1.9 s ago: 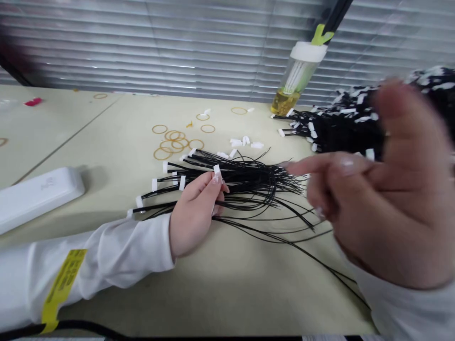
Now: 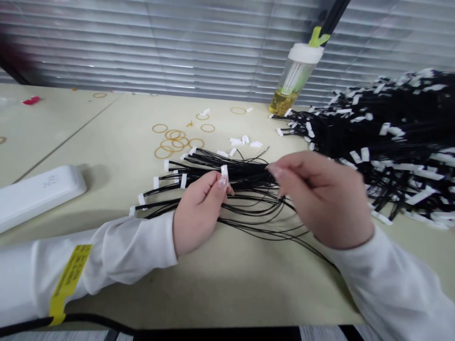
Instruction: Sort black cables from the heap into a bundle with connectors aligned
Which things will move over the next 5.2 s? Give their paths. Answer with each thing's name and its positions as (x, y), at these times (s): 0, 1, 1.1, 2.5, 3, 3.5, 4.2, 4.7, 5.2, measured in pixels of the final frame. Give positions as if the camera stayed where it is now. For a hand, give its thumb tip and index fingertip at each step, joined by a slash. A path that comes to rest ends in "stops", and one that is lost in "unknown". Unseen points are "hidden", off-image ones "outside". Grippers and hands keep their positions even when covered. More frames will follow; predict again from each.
black wire harness with white connectors: (259, 210) (264, 198) (264, 199) (260, 205) (257, 203) (250, 196) (250, 219) (247, 223) (246, 229)
left hand: (226, 177)/(230, 195) (216, 165)/(222, 183) (216, 166)/(221, 184) (223, 169)/(225, 182) (222, 170)/(224, 183) (214, 164)/(218, 178) (225, 174)/(227, 193) (227, 180)/(228, 199) (230, 183)/(230, 204)
right hand: (274, 173)/(271, 175) (224, 219)/(211, 218) (222, 219)/(210, 217) (218, 216)/(201, 211) (225, 212)/(205, 211) (304, 165)/(294, 160) (261, 187)/(263, 197) (257, 189)/(257, 200) (254, 192)/(246, 199)

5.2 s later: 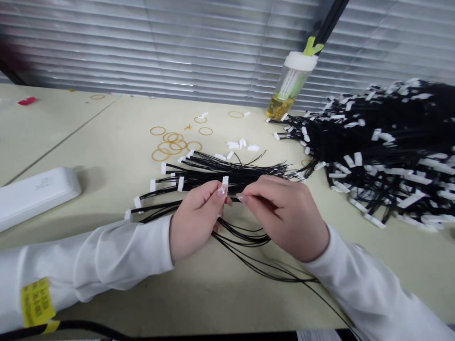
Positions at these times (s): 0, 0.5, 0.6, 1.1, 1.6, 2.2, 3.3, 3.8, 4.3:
black wire harness with white connectors: (243, 233) (250, 216) (251, 217) (242, 211) (240, 210) (245, 204) (244, 225) (243, 232) (248, 199)
left hand: (227, 186)/(227, 207) (217, 174)/(221, 193) (215, 174)/(221, 192) (215, 172)/(218, 189) (215, 172)/(217, 190) (212, 171)/(218, 188) (227, 186)/(229, 205) (229, 191)/(228, 212) (208, 168)/(213, 181)
right hand: (251, 196)/(243, 203) (267, 196)/(259, 181) (278, 191)/(270, 170) (265, 219)/(268, 236) (251, 222)/(249, 234) (284, 192)/(287, 194) (254, 193)/(262, 208) (243, 200)/(248, 216) (273, 202)/(279, 213)

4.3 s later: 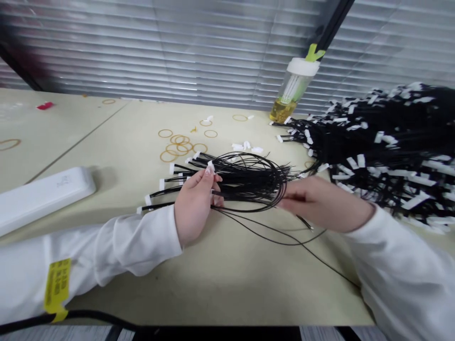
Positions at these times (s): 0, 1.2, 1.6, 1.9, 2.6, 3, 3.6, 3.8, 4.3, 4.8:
black wire harness with white connectors: (252, 197) (257, 208) (249, 225) (249, 228) (246, 230) (246, 231) (244, 229) (239, 220) (251, 206) (246, 223)
left hand: (214, 168)/(219, 180) (223, 171)/(229, 188) (233, 181)/(235, 199) (235, 184)/(236, 203) (237, 183)/(236, 204) (234, 184)/(236, 203) (235, 183)/(235, 202) (223, 172)/(224, 190) (219, 174)/(225, 193) (229, 183)/(231, 202)
right hand: (276, 201)/(282, 211) (317, 175)/(317, 146) (255, 194)/(252, 200) (256, 194)/(251, 201) (253, 200)/(254, 207) (255, 197)/(252, 202) (255, 204)/(241, 201) (251, 234)/(229, 239) (343, 132)/(336, 137) (255, 203)/(246, 202)

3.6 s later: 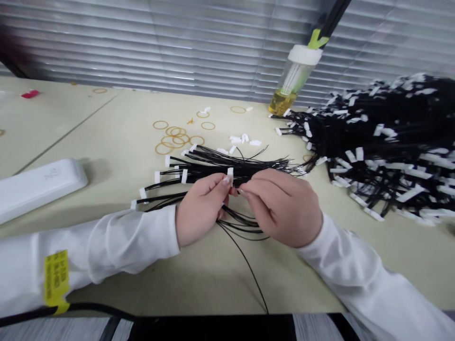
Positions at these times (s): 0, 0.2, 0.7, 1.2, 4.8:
black wire harness with white connectors: (242, 222) (237, 213) (249, 199) (243, 215) hidden
left hand: (233, 175)/(233, 195) (221, 165)/(222, 183) (217, 167)/(223, 186) (226, 176)/(229, 195) unknown
right hand: (253, 197)/(238, 194) (248, 227)/(226, 232) (344, 124)/(337, 128) (253, 196)/(244, 195) unknown

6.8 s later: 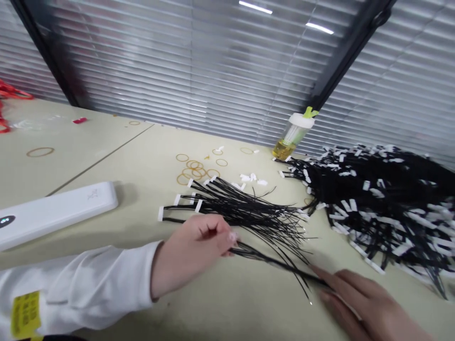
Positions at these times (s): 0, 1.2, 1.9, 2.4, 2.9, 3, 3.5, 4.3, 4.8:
black wire harness with white connectors: (281, 264) (293, 272) (288, 277) (303, 282) (293, 269) (273, 268) (276, 278) (289, 259) (276, 260)
small white connector housing: hidden (246, 217) (247, 252) (245, 257) (239, 237) (238, 236) (237, 239) (237, 233) (232, 230)
left hand: (237, 230)/(231, 246) (248, 260)/(246, 250) (251, 259)/(242, 263) (246, 265)/(239, 273) (247, 245)/(237, 256) (248, 244)/(236, 255) (247, 246)/(237, 257) (241, 241)/(236, 254) (235, 237)/(235, 248)

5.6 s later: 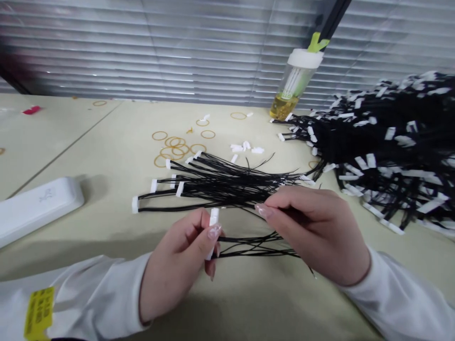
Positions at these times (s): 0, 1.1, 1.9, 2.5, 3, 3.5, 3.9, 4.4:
black wire harness with white connectors: (259, 246) (249, 253) (272, 249) (246, 245) (264, 244) (276, 247) (254, 254) (259, 260)
small white connector housing: (214, 217) (221, 225) (215, 215) (215, 214) (215, 212) (220, 217) (225, 226) (230, 234)
left hand: (223, 223)/(217, 240) (227, 231)/(220, 253) (225, 221)/(221, 237) (224, 219)/(222, 236) (223, 218)/(221, 234) (227, 224)/(224, 241) (229, 236)/(223, 255) (232, 243)/(225, 267)
right hand: (263, 208)/(268, 224) (246, 219)/(239, 225) (276, 185)/(277, 168) (244, 237)/(247, 242) (281, 197)/(282, 208) (311, 188)/(298, 168) (251, 222)/(255, 239) (247, 224)/(270, 248)

